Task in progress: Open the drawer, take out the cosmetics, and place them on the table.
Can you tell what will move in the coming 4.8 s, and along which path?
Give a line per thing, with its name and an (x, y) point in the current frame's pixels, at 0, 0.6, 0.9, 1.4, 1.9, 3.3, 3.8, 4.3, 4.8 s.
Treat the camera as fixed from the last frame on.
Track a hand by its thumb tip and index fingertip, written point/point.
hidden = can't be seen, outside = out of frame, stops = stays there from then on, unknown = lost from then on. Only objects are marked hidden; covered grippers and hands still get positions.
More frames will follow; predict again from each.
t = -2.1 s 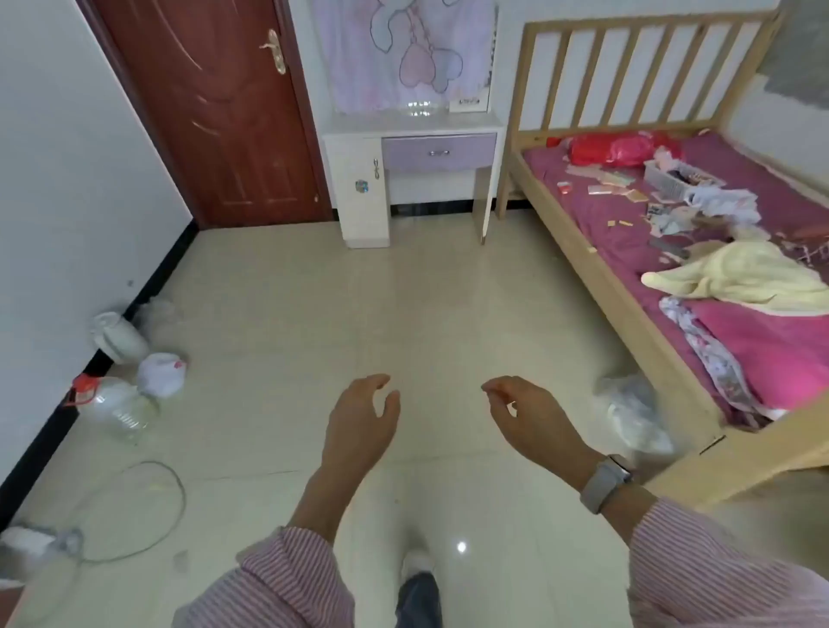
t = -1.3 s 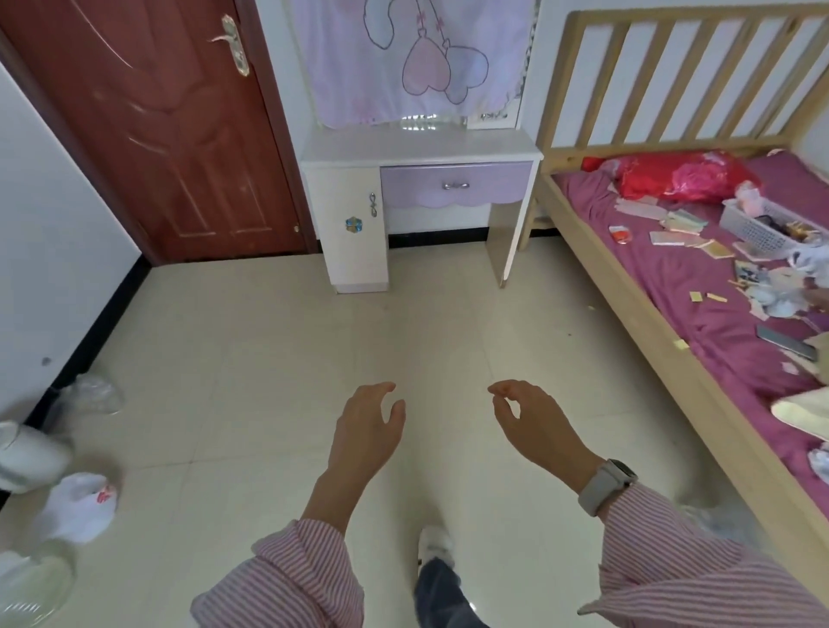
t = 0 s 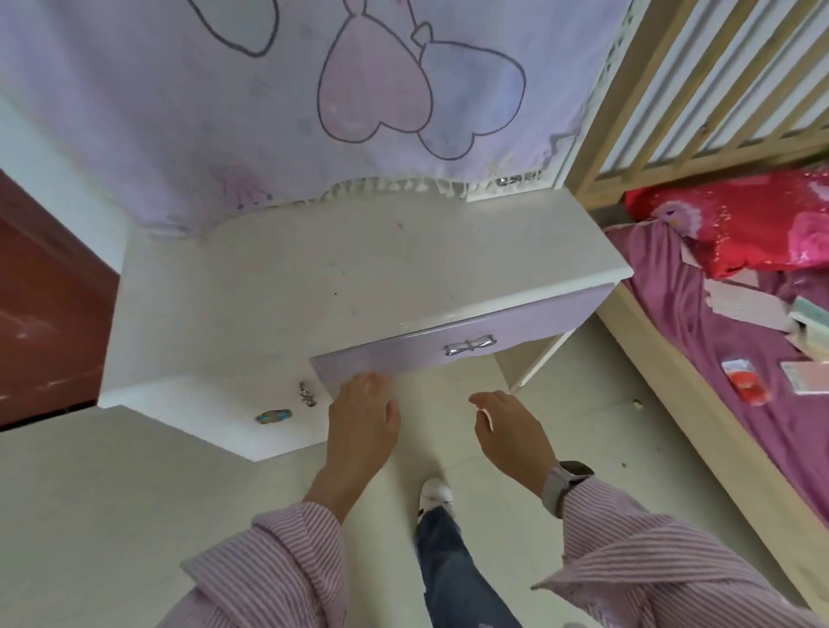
lilac-fronted drawer: (466, 342) (492, 342) (486, 340) (494, 374) (486, 362) (497, 376) stops
beige foundation bottle with black cap: hidden hidden hidden hidden (431, 314) (431, 314) (438, 346) (425, 356) (404, 332)
brown rectangular bottle with black cap: hidden hidden hidden hidden (447, 350) (447, 350) (443, 361) (439, 371) (447, 345)
peach cosmetic tube: hidden hidden hidden (470, 361) (470, 361) hidden (461, 394) (451, 392) hidden
small square rose eyeshadow palette: hidden hidden hidden (443, 366) (443, 366) (456, 391) (446, 411) (451, 407) (460, 375)
left hand: (387, 403)/(385, 380) (410, 322)/(404, 308) (410, 319)/(404, 305) (411, 323)/(403, 300) (437, 386)/(429, 373) (422, 406)/(415, 398) (416, 403)/(413, 384) (412, 406)/(405, 393) (403, 383)/(389, 363)
right hand: (481, 406)/(469, 390) (462, 381)/(461, 366) (469, 384)/(468, 375) (483, 403)/(472, 401) (493, 375)/(486, 371) (457, 390)/(466, 378) (452, 413)/(459, 390) (459, 410)/(456, 392) (466, 382)/(462, 369)

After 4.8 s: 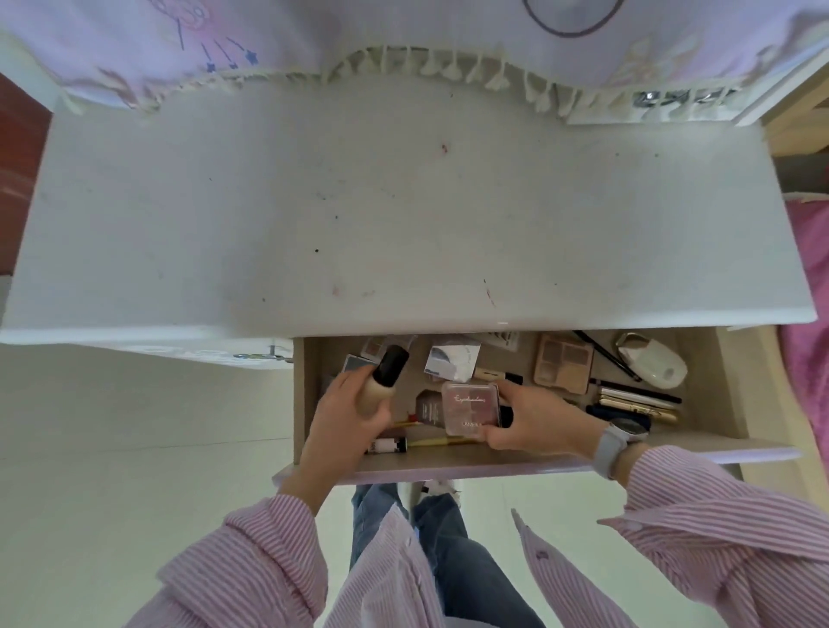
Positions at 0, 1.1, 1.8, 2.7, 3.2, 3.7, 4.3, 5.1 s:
beige foundation bottle with black cap: (381, 381) (147, 119) (146, 117) (169, 125) stops
brown rectangular bottle with black cap: (447, 410) (176, 117) (192, 127) (206, 121) stops
peach cosmetic tube: hidden hidden (251, 169) (256, 116) stops
small square rose eyeshadow palette: (470, 409) (221, 135) (236, 129) (292, 119) stops
black rectangular compact: (358, 365) (358, 365) (358, 365) (358, 365) (358, 365) (367, 389) (369, 380) (373, 392)
left hand: (389, 402)/(380, 365) (180, 141)/(170, 127) (199, 155)/(193, 131) (253, 147)/(255, 127) (282, 268)/(283, 229) (369, 414)/(368, 356) (380, 406)/(342, 359) (380, 420)/(351, 359)
right hand: (473, 428)/(477, 398) (206, 138)/(237, 134) (238, 117)/(252, 101) (303, 141)/(302, 114) (356, 266)/(344, 254) (450, 427)/(436, 405) (449, 433)/(447, 428) (443, 448)/(453, 445)

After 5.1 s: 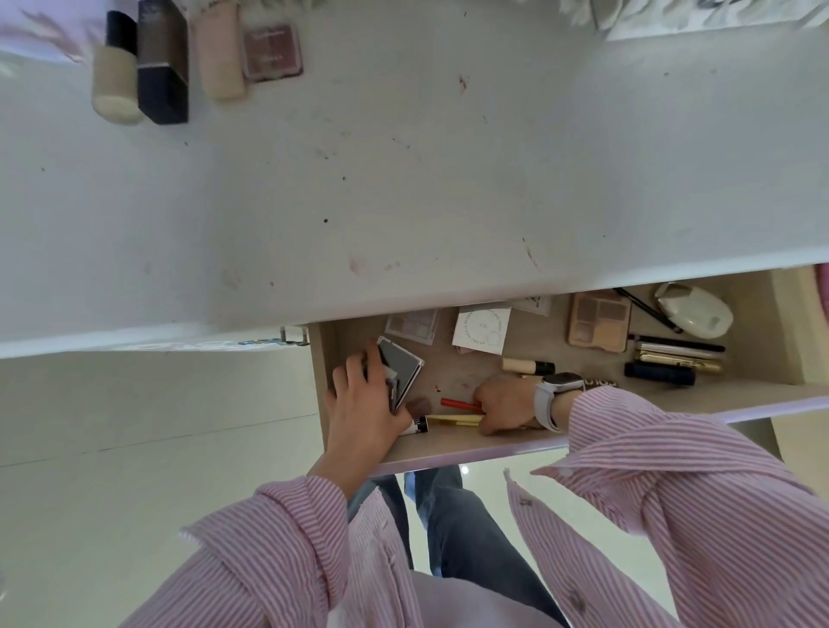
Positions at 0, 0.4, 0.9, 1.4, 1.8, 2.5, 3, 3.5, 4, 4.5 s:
black rectangular compact: (399, 370) (393, 364) (326, 202) (370, 80) (367, 54) (341, 36) (338, 53) stops
nine-pan brown eyeshadow palette: (383, 381) (373, 377) (306, 215) (350, 75) (347, 42) hidden hidden (416, 54) (412, 50) (409, 57)
bunch of makeup brushes and red pencil: (464, 412) (471, 402) (427, 176) (408, 51) (417, 1) (438, 34) (470, 48) (462, 59) (468, 75) (469, 74)
left hand: (410, 400)/(371, 337) (407, 401)/(359, 326) (348, 240)/(284, 153) (374, 68)/(346, 29) (371, 35)/(358, 12) (384, 95)/(379, 55) (425, 22)/(422, 18) (410, 91)/(416, 42) (459, 131)/(457, 84) (447, 142)/(444, 98)
right hand: (480, 422)/(491, 418) (496, 407)/(488, 400) (427, 210)/(413, 200) (407, 86)/(406, 83) (402, 36)/(412, 28) (438, 55)/(438, 56) (465, 54)/(457, 65) (468, 57)/(457, 66) (519, 62)/(511, 40) (474, 127)/(485, 109)

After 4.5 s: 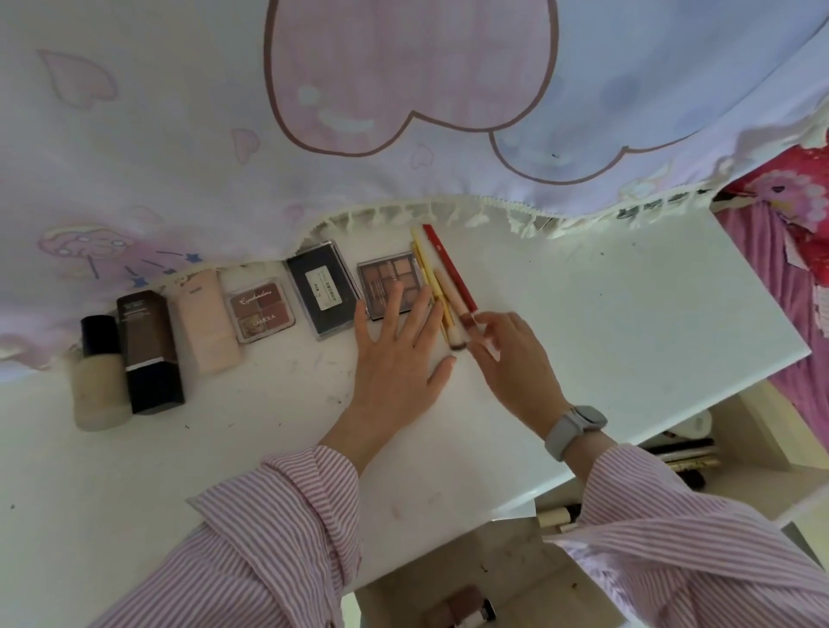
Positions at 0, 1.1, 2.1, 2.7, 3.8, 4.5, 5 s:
pink lip tube and black-and-white stick: (466, 611) (475, 609) (498, 613) (536, 399) (508, 268) (507, 279) (507, 279)
black pencil and brown lettered tube: hidden (582, 536) (593, 541) (612, 395) (542, 303) stops
small cream concealer with black cap: (558, 515) (558, 515) (558, 515) (558, 515) (558, 515) (558, 515) (558, 498)
left hand: (446, 352)/(428, 305) (473, 610)/(451, 573) (495, 605)/(486, 605) (533, 392)/(528, 398) (520, 323)/(516, 281) (529, 509)/(521, 471) (538, 521)/(518, 462)
right hand: (468, 336)/(471, 316) (580, 514)/(562, 490) (597, 534)/(585, 525) (596, 378)/(577, 374) (567, 300)/(540, 281) (589, 515)/(582, 505) (570, 507)/(564, 496)

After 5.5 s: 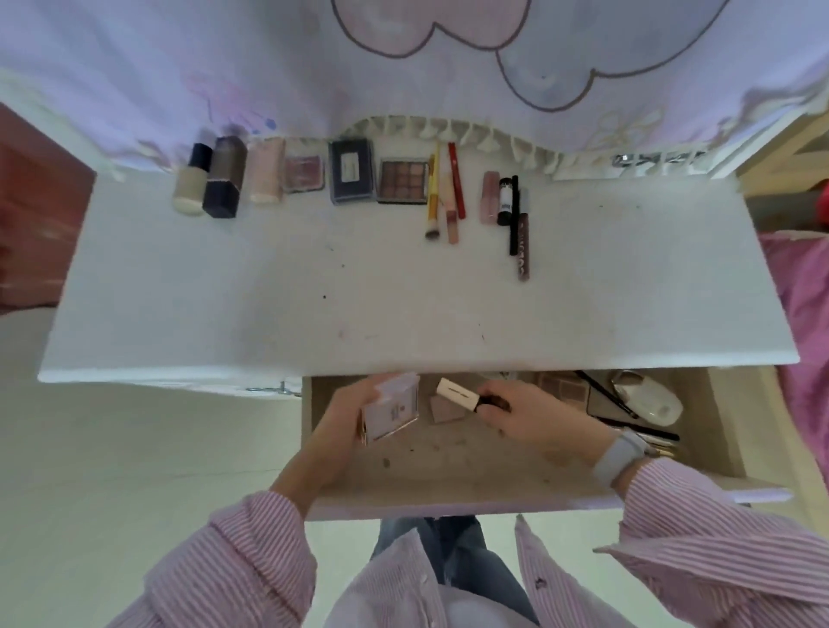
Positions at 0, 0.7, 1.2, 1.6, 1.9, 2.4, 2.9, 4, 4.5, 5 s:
square silver compact: (390, 407) (196, 259) (194, 246) stops
small cream concealer with black cap: (464, 396) (256, 262) (231, 241) stops
clear pale-shade palette: (397, 391) (397, 391) (397, 391) (397, 391) (401, 395) (410, 420) (402, 437) (285, 234) stops
small pink blush compact: (447, 409) (447, 409) (447, 409) (447, 409) (449, 408) (470, 445) (447, 388) (323, 235) stops
bunch of navy tube and slim liners: (639, 431) (639, 431) (639, 431) (639, 431) (639, 431) (639, 431) (639, 431) (639, 431) (639, 431) (607, 447)
left hand: (386, 388)/(415, 379) (182, 261)/(174, 253) (196, 262)/(179, 247) (350, 412)/(365, 402) (387, 430)/(401, 384) (418, 442)/(396, 406) (396, 422)/(397, 408) (301, 275)/(289, 242) (518, 432)/(525, 419) (570, 429)/(578, 384)
right hand: (474, 401)/(472, 405) (264, 263)/(274, 264) (253, 255)/(255, 246) (399, 431)/(396, 424) (458, 436)/(450, 402) (468, 443)/(471, 432) (447, 379)/(444, 376) (347, 243)/(348, 225) (589, 450)/(577, 451) (620, 449)/(618, 417)

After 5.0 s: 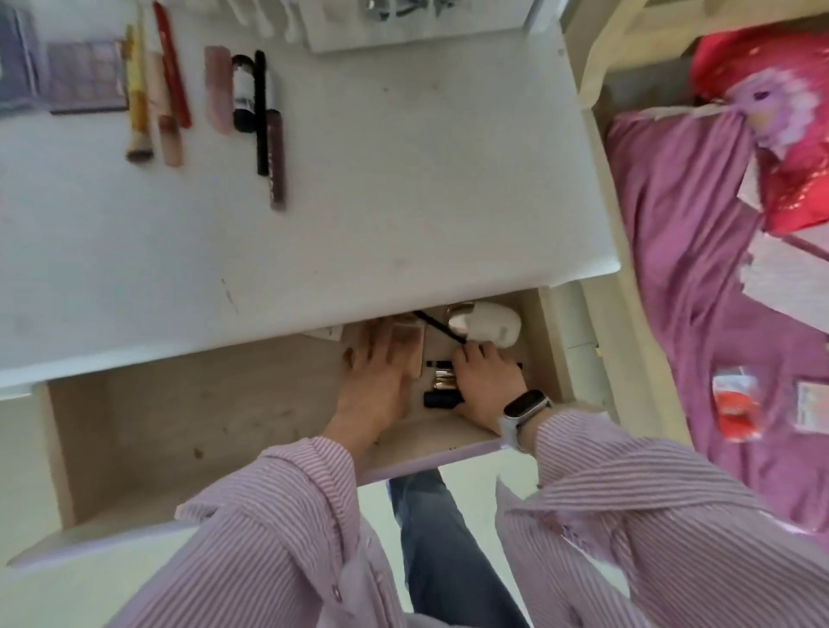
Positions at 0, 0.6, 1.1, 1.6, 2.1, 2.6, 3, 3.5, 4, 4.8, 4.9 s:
tan contour palette: (396, 347) (391, 346) (380, 377) (125, 352) (6, 191) outside outside stops
bunch of navy tube and slim liners: (447, 387) (452, 380) (441, 376) (231, 286) (116, 167) (124, 173) (137, 179) (146, 191) (136, 194) (143, 182) (141, 183)
gold mascara tube: (466, 383) (503, 390) (416, 363) (266, 317) (156, 243) (162, 229) (190, 232) (237, 249) (159, 199) (203, 184) (201, 186)
left hand: (403, 376)/(410, 323) (411, 368)/(369, 318) (383, 381)/(382, 348) (96, 323)/(87, 285) (19, 199)/(2, 156) (94, 255)/(63, 192) (130, 228)/(147, 175) (171, 259)/(176, 206) (158, 268)/(154, 208) (165, 208)/(161, 157) (160, 222)/(159, 173)
right hand: (459, 387)/(459, 352) (468, 359)/(459, 350) (450, 391)/(445, 365) (218, 318)/(218, 295) (97, 187)/(119, 188) (117, 165)/(123, 124) (162, 222)/(161, 138) (226, 271)/(230, 212) (156, 221)/(154, 183) (198, 212)/(201, 169) (197, 213)/(199, 170)

